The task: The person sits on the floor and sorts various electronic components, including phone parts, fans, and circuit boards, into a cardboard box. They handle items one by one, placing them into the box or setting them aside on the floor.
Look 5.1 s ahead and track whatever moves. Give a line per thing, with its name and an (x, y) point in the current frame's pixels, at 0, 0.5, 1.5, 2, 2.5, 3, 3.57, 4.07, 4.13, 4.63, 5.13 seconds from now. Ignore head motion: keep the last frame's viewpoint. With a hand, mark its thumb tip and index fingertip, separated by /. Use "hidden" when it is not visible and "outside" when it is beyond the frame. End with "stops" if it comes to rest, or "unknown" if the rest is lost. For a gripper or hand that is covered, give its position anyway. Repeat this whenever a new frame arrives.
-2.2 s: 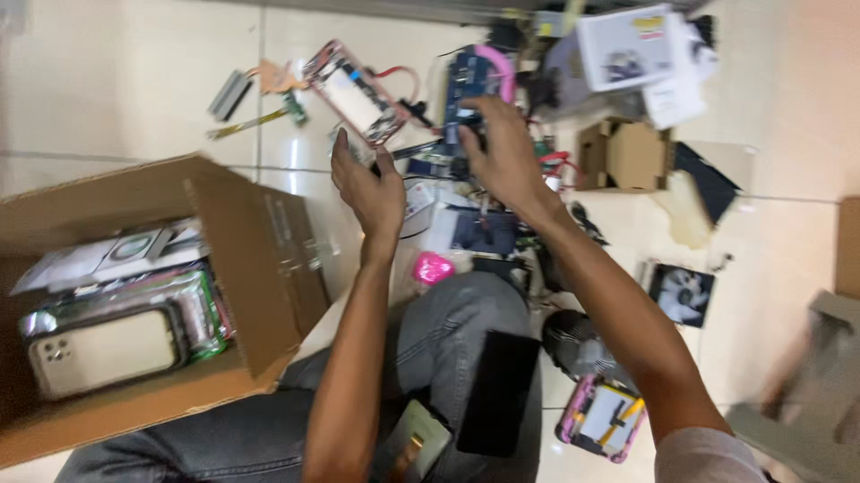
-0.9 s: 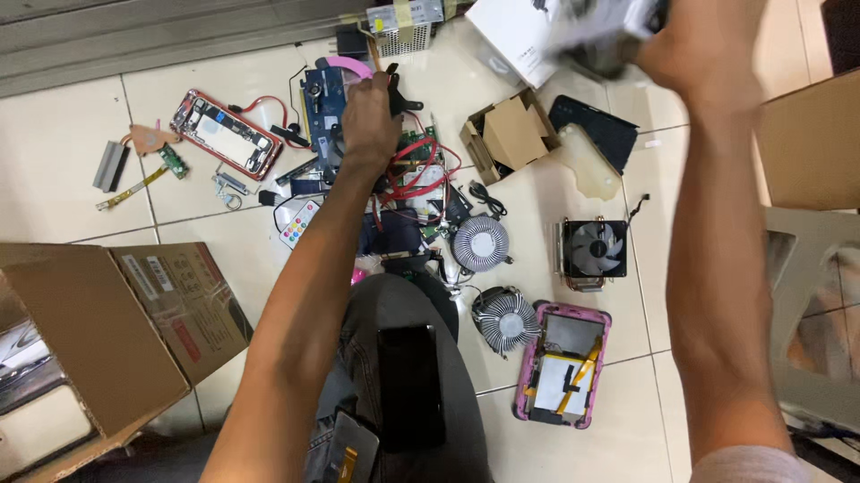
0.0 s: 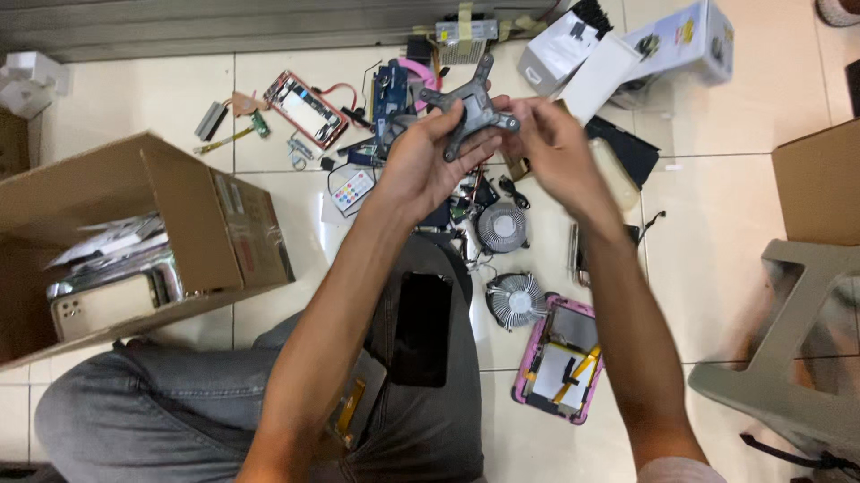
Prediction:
black X-shaped cooler bracket: (470, 107) (455, 119) (618, 189) (605, 186) stops
white remote with coloured buttons: (352, 190) (352, 190) (352, 190) (352, 190) (354, 192) (338, 201) (306, 173) (322, 76) (321, 91) (337, 205) (337, 205)
case fan with translucent blades: (398, 131) (398, 131) (398, 131) (398, 131) (398, 131) (398, 131) (386, 145) (372, 160) (383, 158) (400, 134) (410, 119)
left hand: (463, 111)/(484, 105) (452, 153)/(454, 145) (510, 229)/(516, 210) (475, 180)/(472, 171) (367, 228)/(346, 192) (341, 215)/(332, 200) (267, 178)/(293, 167) (279, 83)/(300, 78) (281, 93)/(304, 89) (398, 198)/(358, 115) (416, 162)/(384, 86)
right hand: (521, 117)/(507, 116) (485, 130)/(485, 128) (622, 190)/(631, 199) (537, 178)/(547, 158) (375, 200)/(369, 184) (347, 191)/(343, 187) (320, 126)/(336, 159) (313, 104)/(337, 153) (348, 93)/(353, 130) (427, 33)/(423, 58) outside

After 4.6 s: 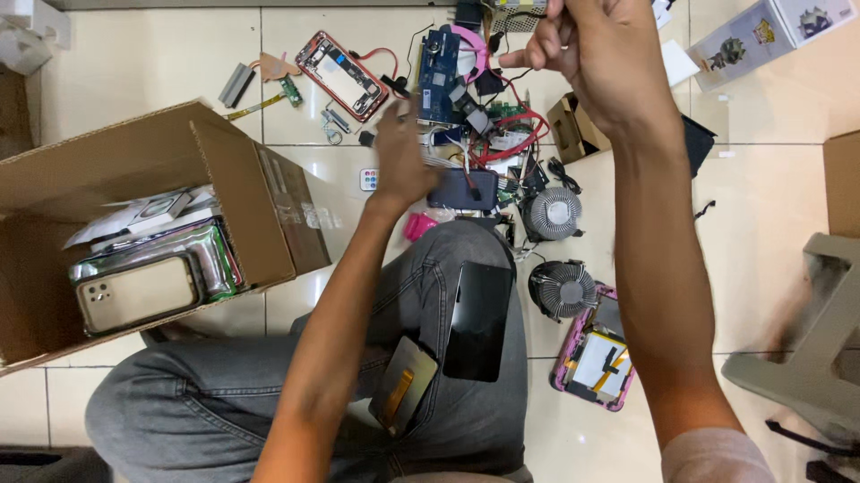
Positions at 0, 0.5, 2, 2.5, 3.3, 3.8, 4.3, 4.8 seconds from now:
case fan with translucent blades: (470, 107) (472, 89) (516, 23) outside (356, 53) (522, 63) (746, 113) (708, 99)
red SATA cable: (511, 137) (511, 137) (494, 84) (455, 122) (412, 141) stops
left hand: (451, 177)/(418, 84) (489, 140)/(467, 52) (499, 111)/(507, 112) (442, 125)/(449, 142) (318, 85)/(343, 71) (535, 89)/(520, 86) (654, 210)/(642, 186) (460, 207)/(465, 161)
right hand: outside/(551, 22) outside (532, 65)/(570, 42) (546, 40)/(592, 27) (521, 133)/(584, 115) (554, 107)/(562, 44) (773, 108)/(807, 108) (512, 193)/(510, 162)

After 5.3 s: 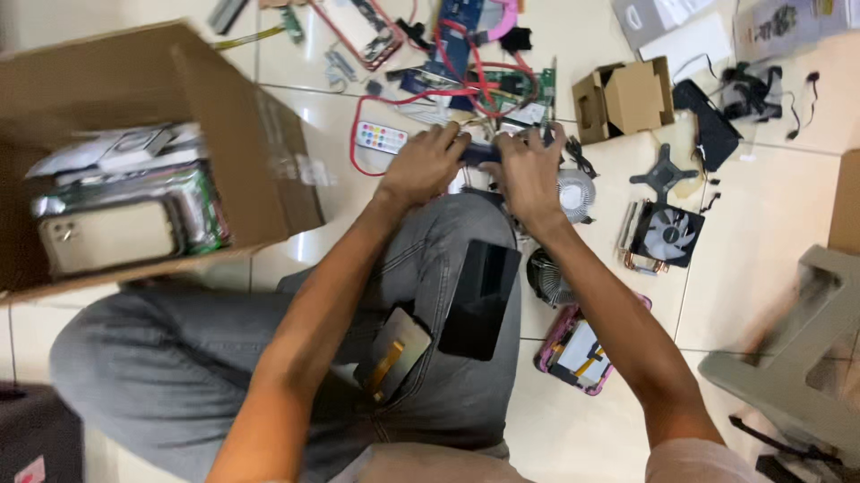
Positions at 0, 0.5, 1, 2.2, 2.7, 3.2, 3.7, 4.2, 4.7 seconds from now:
dark blue phone case: (480, 153) outside (205, 188) hidden (181, 215) stops
open cardboard box of phone accessories: (141, 161) (141, 161) (158, 187) (126, 170) stops
left hand: (471, 168)/(478, 134) (66, 236)/(22, 167) (201, 284)/(161, 241) (155, 214)/(99, 145) (162, 152)/(133, 130) (106, 150)/(101, 152) (474, 68)/(458, 47) (467, 138)/(463, 107) (435, 135)/(455, 125)
right hand: (483, 172)/(498, 149) (86, 132)/(48, 75) (223, 175)/(231, 166) (157, 143)/(131, 128) (162, 133)/(141, 127) (108, 167)/(78, 114) (601, 21)/outside (510, 103)/(513, 79) (483, 84)/(490, 66)

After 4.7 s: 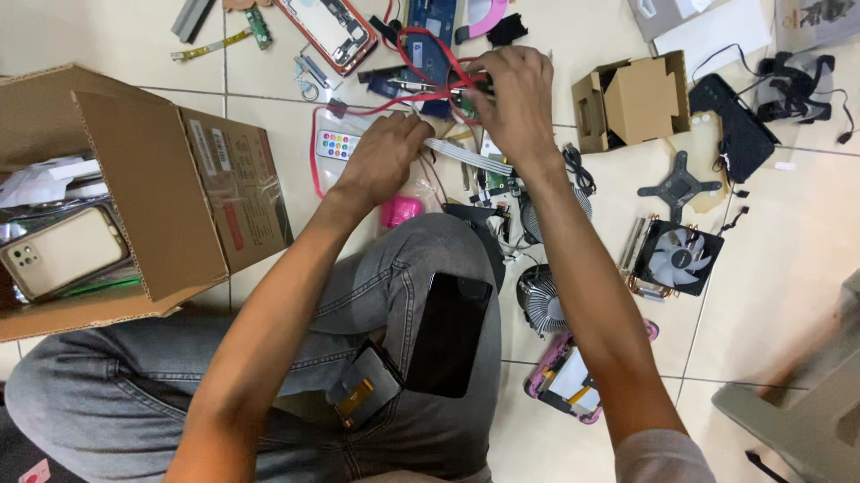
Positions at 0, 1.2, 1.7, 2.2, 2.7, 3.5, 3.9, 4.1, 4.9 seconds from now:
wristwatch with blue strap: (478, 86) (473, 94) outside outside outside outside outside outside (93, 183)
left hand: (408, 152)/(430, 141) (478, 150)/(488, 113) (34, 200)/(28, 169) outside outside outside outside outside (125, 233)/(107, 170)
right hand: (456, 98)/(464, 76) (508, 63)/(531, 37) (30, 190)/(14, 177) outside outside outside outside outside (149, 162)/(154, 132)

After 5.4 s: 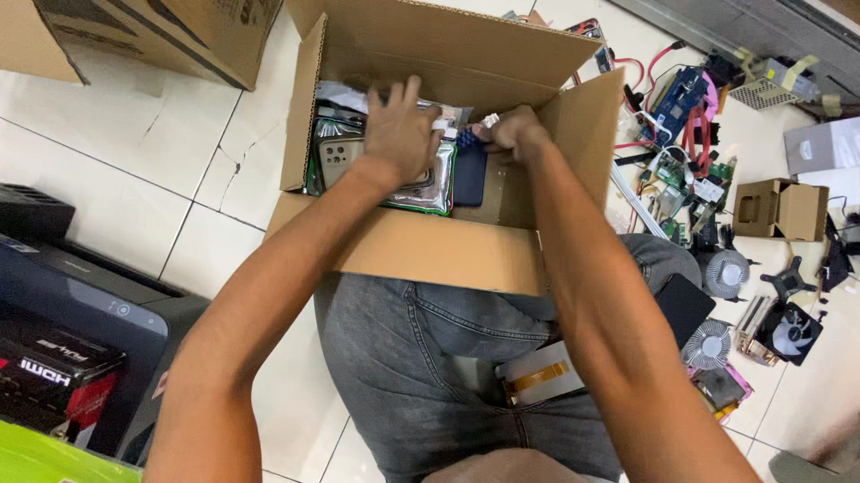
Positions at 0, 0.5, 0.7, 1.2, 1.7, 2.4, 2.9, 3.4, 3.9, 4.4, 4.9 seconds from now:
small flat white box: (427, 105) (427, 105) (427, 105) (427, 105) (427, 105) (427, 105) (427, 105) (432, 107) (429, 110) (415, 88) (415, 106)
beige phone case with dark rim: (363, 161) (363, 161) (363, 161) (363, 161) (363, 161) (363, 161) (363, 161) (386, 155) (387, 163) stops
left hand: (441, 142)/(440, 121) (468, 194)/(457, 131) (462, 199)/(463, 133) (482, 201)/(472, 195) (483, 199)/(482, 187) (454, 191)/(468, 166) (490, 165)/(487, 157) (419, 116)/(413, 114) (436, 125)/(429, 97) (389, 113)/(380, 108) (394, 112)/(380, 111)
right hand: (471, 139)/(488, 131) (458, 130)/(473, 128) (471, 121)/(483, 128) (471, 132)/(483, 132) (460, 132)/(470, 133) (472, 133)/(483, 142) (490, 120)/(500, 126) (454, 121)/(454, 127) (469, 128)/(458, 118) (445, 111)/(439, 97) (443, 120)/(436, 114)

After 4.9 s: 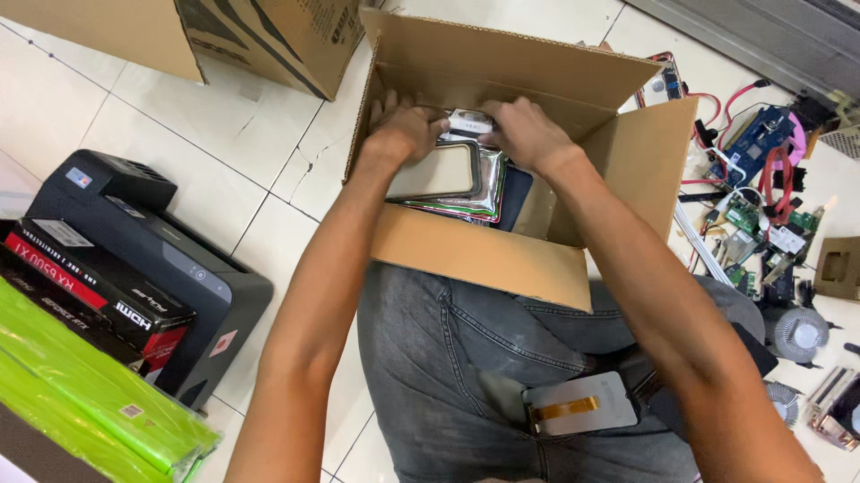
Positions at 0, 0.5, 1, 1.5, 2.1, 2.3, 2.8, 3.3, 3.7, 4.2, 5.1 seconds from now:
black phone screen: (750, 354) (750, 354) (743, 380) (737, 400) (728, 397) (719, 388) (701, 372) (678, 301) (651, 298) outside (794, 255)
phone screens with orange flex cable: (580, 405) (580, 405) (580, 405) (593, 401) (593, 399) (642, 365) (681, 346) (674, 319) (656, 314) outside (844, 313)
left hand: (448, 126)/(437, 125) (468, 131)/(466, 123) (630, 172)/(633, 156) (584, 429)/(583, 373) (617, 400)/(624, 360) (650, 350)/(661, 343) (688, 298)/(728, 312) (675, 261)/(705, 255) (715, 287)/(714, 280) outside (753, 342)/(771, 257)
right hand: (493, 137)/(488, 132) (486, 131)/(494, 128) (665, 188)/(672, 166) (768, 436)/(791, 418) (756, 420)/(791, 407) (748, 417)/(804, 409) (718, 389)/(745, 390) (733, 320)/(746, 289) (688, 312)/(709, 282) outside (767, 421)/(806, 318)

